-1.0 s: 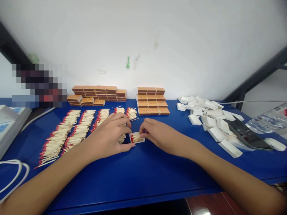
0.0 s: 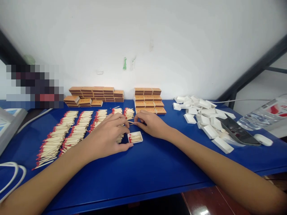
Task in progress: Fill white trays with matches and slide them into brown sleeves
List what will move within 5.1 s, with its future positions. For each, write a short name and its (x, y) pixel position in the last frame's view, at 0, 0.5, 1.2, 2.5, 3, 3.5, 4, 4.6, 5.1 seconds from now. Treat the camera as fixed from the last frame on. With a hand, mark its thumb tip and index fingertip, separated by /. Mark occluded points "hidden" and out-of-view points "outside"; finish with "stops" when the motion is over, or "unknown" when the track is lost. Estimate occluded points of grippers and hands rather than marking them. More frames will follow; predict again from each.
small bunch of red-tipped matches: (132, 123) (132, 123) (141, 124) (138, 126) (138, 126) (139, 126) (139, 125) (137, 129) hidden
right hand: (135, 122)/(136, 123) (134, 123)/(136, 123) (147, 126)/(150, 125) (142, 126)/(144, 126) (142, 124)/(143, 126) (142, 124)/(144, 126) (143, 123)/(144, 125) (140, 127)/(143, 129) (135, 127)/(137, 129)

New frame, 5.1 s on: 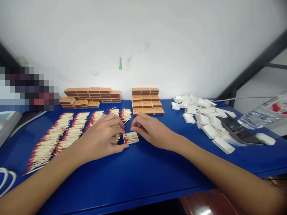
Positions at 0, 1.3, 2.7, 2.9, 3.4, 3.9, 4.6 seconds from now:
small bunch of red-tipped matches: hidden (130, 129) (129, 125) (128, 126) (129, 124) (130, 124) (132, 136)
right hand: (132, 129)/(134, 131) (133, 126)/(132, 127) (133, 121)/(135, 124) (131, 123)/(133, 125) (133, 124)/(133, 122) (133, 123)/(135, 124) (135, 135)/(135, 135)

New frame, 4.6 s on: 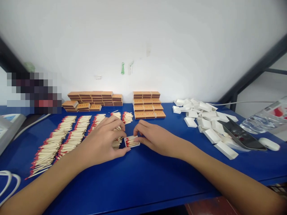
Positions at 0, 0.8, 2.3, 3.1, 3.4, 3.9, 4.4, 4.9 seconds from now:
right hand: (137, 138)/(137, 139) (132, 126)/(128, 124) (136, 130)/(137, 131) (140, 128)/(141, 130) (137, 127)/(132, 127) (137, 128)/(136, 130) (138, 131)/(139, 132) (140, 128)/(141, 130)

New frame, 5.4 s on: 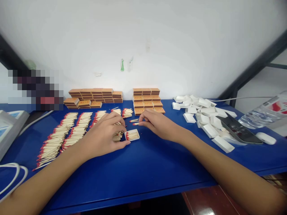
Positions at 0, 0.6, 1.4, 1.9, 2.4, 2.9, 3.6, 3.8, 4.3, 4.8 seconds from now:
small bunch of red-tipped matches: (136, 124) (133, 133) hidden hidden hidden hidden hidden hidden hidden hidden
small bunch of red-tipped matches: (134, 121) (134, 121) (134, 123) (134, 122) (132, 128) (132, 133) hidden hidden hidden hidden
right hand: (140, 122)/(141, 124) (135, 129)/(136, 131) (138, 121)/(138, 123) (140, 120)/(140, 122) (137, 126)/(138, 128) (136, 132)/(137, 133) (132, 121)/(132, 120) (132, 120)/(133, 121) (131, 120)/(129, 118) (133, 121)/(134, 121)

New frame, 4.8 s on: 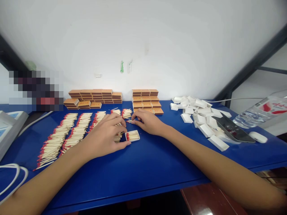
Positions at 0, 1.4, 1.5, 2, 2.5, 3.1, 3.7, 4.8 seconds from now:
small bunch of red-tipped matches: hidden hidden hidden (130, 120) (133, 123) (130, 132) hidden hidden
right hand: (132, 121)/(133, 122) (134, 124)/(133, 126) (133, 121)/(129, 120) (131, 122)/(131, 121) (137, 122)/(138, 124) (134, 130)/(135, 131) (132, 120)/(129, 118) (134, 122)/(134, 123)

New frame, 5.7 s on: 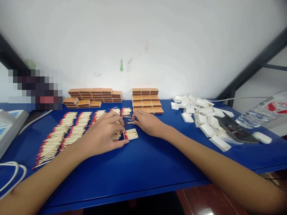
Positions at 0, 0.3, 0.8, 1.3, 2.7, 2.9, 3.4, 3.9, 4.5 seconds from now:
small bunch of red-tipped matches: (130, 122) (130, 123) (130, 131) hidden hidden hidden hidden hidden hidden
left hand: (128, 140)/(124, 135) (127, 139)/(124, 135) (127, 139)/(124, 135) (127, 139)/(124, 135) (128, 140)/(124, 136) (129, 140)/(125, 136) (128, 141)/(125, 136) (128, 141)/(125, 135) (131, 145)/(128, 138)
right hand: (133, 122)/(134, 121) (133, 122)/(134, 123) (134, 130)/(135, 131) (134, 132)/(135, 133) (132, 134)/(136, 134) (131, 134)/(133, 132) (131, 133)/(134, 134) (131, 130)/(133, 130) (94, 105)/(102, 105)

